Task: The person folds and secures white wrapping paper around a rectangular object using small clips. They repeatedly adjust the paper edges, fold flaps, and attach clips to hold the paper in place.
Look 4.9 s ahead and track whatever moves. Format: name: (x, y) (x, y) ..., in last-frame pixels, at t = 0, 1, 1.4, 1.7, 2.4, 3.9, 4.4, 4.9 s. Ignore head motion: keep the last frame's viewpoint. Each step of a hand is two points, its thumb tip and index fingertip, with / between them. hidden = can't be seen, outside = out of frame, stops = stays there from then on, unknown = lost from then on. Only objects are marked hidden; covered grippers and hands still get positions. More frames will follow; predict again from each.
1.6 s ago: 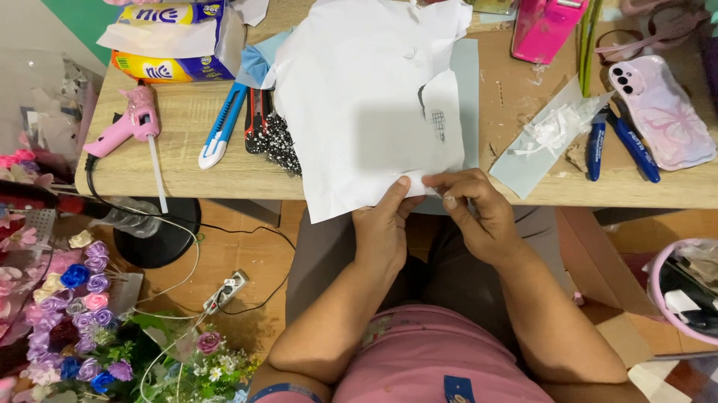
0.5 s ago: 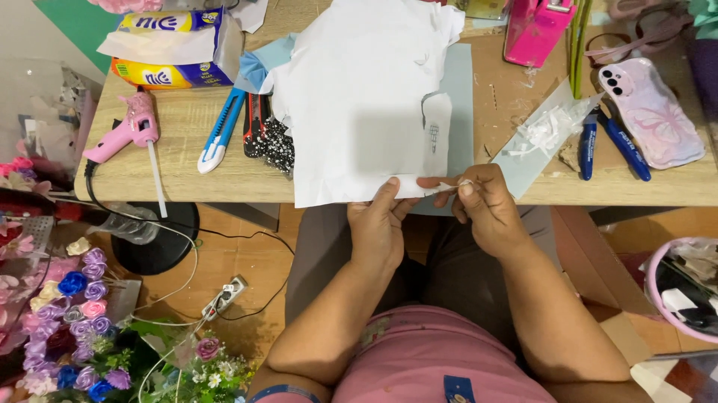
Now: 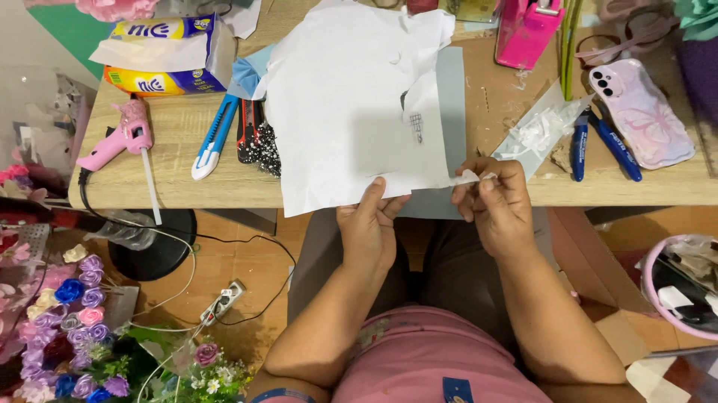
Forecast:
torn white paper sheet with printed tables: (359, 112) (357, 114) (359, 142) (434, 195) (532, 103) (474, 240) (459, 245) (459, 244)
small pale blue sheet with white scraps: (538, 131) (527, 147) (524, 144) (537, 145) stops
left hand: (381, 188)/(375, 181) (377, 183)/(381, 175) (385, 200)/(366, 183) (440, 259)/(429, 227) (400, 191)/(349, 144) (363, 213)/(370, 206) (419, 243)/(432, 246) (413, 243)/(425, 250)
right hand: (489, 181)/(487, 180) (530, 148)/(533, 145) (523, 152)/(545, 129) (515, 175)/(575, 150) (552, 137)/(607, 93) (544, 232)/(662, 159) (497, 232)/(503, 229) (492, 239)/(495, 242)

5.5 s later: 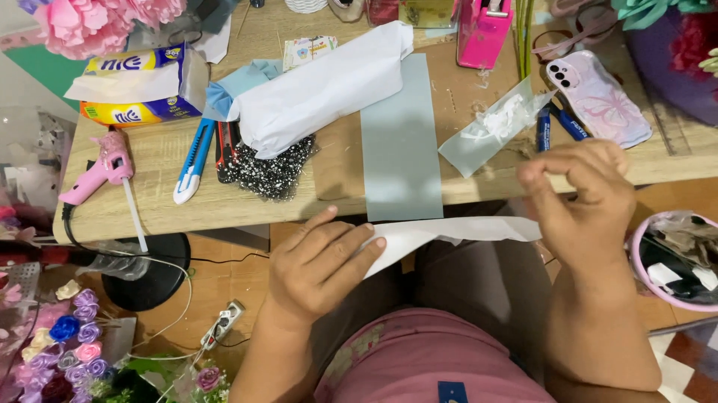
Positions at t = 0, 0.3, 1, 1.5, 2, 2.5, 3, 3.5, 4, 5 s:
torn white paper sheet with printed tables: (432, 233) (406, 241) (381, 240) (396, 233) (326, 266) (317, 270) (311, 270) (312, 268) (314, 265) (371, 218)
left hand: (376, 244)/(379, 244) (307, 236)/(333, 227) (276, 241)/(301, 222) (336, 212)/(317, 194) (402, 205)/(410, 217) (412, 219)/(418, 214) (418, 218)/(419, 223) (419, 218)/(421, 223) (421, 219)/(419, 227) (302, 201)/(300, 198)
right hand: (522, 164)/(525, 177) (516, 157)/(502, 149) (488, 188)/(487, 159) (464, 208)/(462, 208) (462, 246)/(481, 156) (433, 218)/(443, 213) (439, 216)/(441, 219) (446, 202)/(449, 212) (453, 194)/(458, 203) (494, 144)/(497, 141)

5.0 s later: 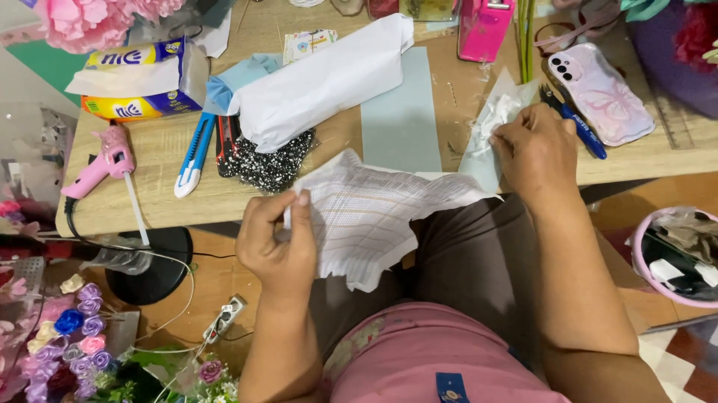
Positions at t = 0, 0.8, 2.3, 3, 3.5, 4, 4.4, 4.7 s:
torn white paper sheet with printed tables: (370, 213) (405, 214) (356, 185) stops
white paper-wrapped bundle: (323, 84) (323, 84) (324, 52) (356, 118) (360, 117) (362, 118) (363, 124) (362, 141)
small pale blue sheet with white scraps: (490, 129) (509, 116) (509, 116) (478, 134) (485, 129) (516, 72) (511, 59) (495, 75)
left hand: (301, 195)/(298, 193) (307, 188)/(295, 181) (311, 117)/(264, 32) (329, 146)/(344, 95) (318, 138)/(353, 101) (319, 136)/(350, 103) (313, 140)/(353, 109) (324, 152)/(366, 120)
right hand: (497, 138)/(500, 135) (463, 249)/(464, 192) (423, 80)/(461, 9) (459, 191)/(460, 167) (480, 173)/(474, 163) (530, 98)/(531, 97) (532, 84)/(533, 57) (515, 141)/(521, 121)

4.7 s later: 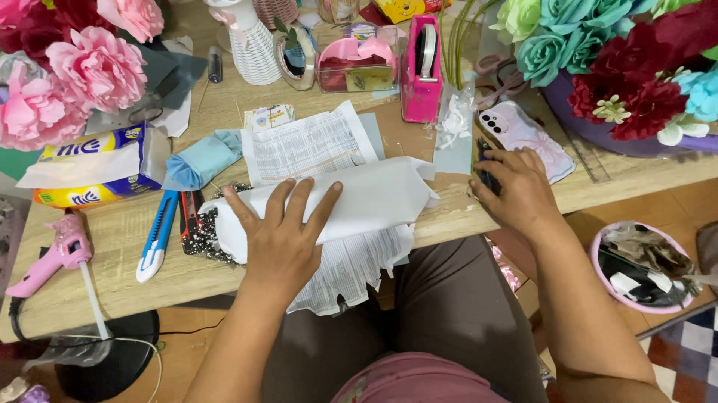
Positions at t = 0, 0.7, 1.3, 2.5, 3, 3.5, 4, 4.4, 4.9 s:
white paper-wrapped bundle: (337, 205) (338, 204) (312, 190) (343, 188) (323, 207) (340, 189) (322, 191) (309, 197) (336, 181)
left hand: (300, 218)/(337, 186) (336, 236)/(328, 190) (322, 282)/(309, 269) (379, 288)/(313, 214) (351, 284)/(272, 238) (359, 274)/(295, 237) (353, 274)/(279, 246) (355, 270)/(283, 268) (359, 265)/(299, 248)
right hand: (474, 184)/(476, 166) (438, 213)/(448, 161) (360, 215)/(352, 163) (402, 225)/(362, 219) (356, 266)/(367, 222) (350, 260)/(356, 234) (345, 271)/(349, 251) (343, 277)/(347, 265) (365, 262)/(368, 265)

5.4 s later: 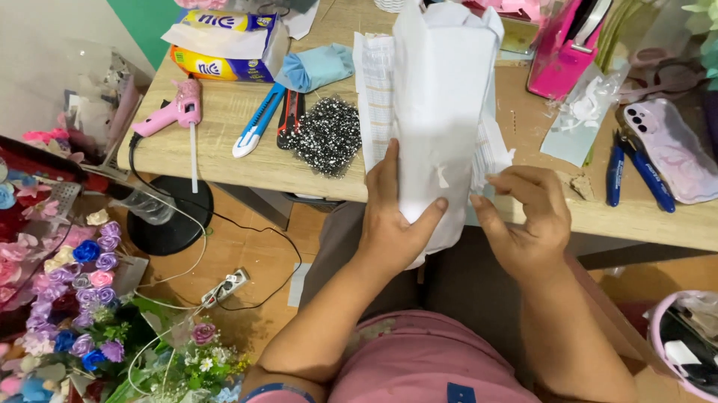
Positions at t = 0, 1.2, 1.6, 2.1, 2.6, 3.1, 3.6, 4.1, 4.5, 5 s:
white paper-wrapped bundle: (440, 129) (467, 173) (460, 201) (447, 187) stops
left hand: (443, 203)/(389, 137) (447, 226)/(433, 159) (451, 219)/(456, 164) (419, 190)/(412, 158) (441, 208)/(455, 188) (441, 215)/(459, 191) (446, 216)/(460, 192) (449, 214)/(423, 172) stops
right hand: (473, 191)/(491, 176) (472, 184)/(464, 186) (478, 177)/(475, 175) (470, 161)/(478, 160) (458, 166)/(462, 162) (450, 165)/(455, 167) (447, 166)/(452, 166) (448, 170)/(448, 163) (432, 168)/(437, 165) (437, 166)/(441, 168)

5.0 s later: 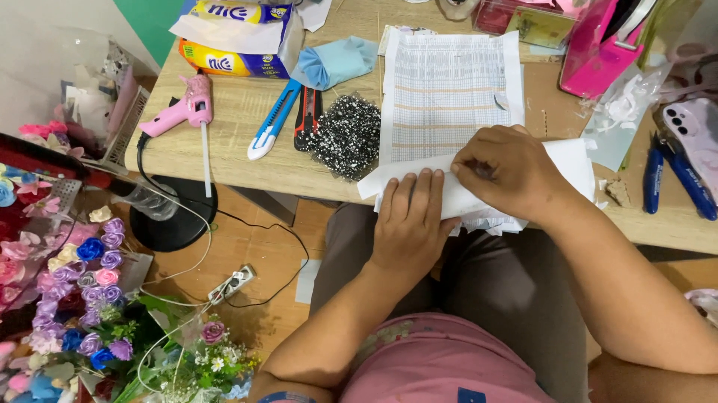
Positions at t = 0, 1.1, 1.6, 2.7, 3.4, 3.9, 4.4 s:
white paper-wrapped bundle: (462, 188) (480, 183) (491, 181) (494, 187) (476, 198) stops
long white tape strip: hidden (496, 168) (524, 173) (600, 159) (560, 197) (557, 189) (567, 214)
left hand: (463, 217)/(438, 173) (478, 213)/(455, 158) (476, 214)/(464, 157) (477, 220)/(462, 164) (510, 225)/(529, 159) (519, 218)/(533, 161) (516, 218)/(529, 162)
right hand: (454, 167)/(459, 170) (508, 168)/(507, 171) (538, 172)/(540, 178) (654, 164)/(647, 171) (575, 260)/(579, 221) (539, 184)/(551, 185) (551, 209)/(561, 214)

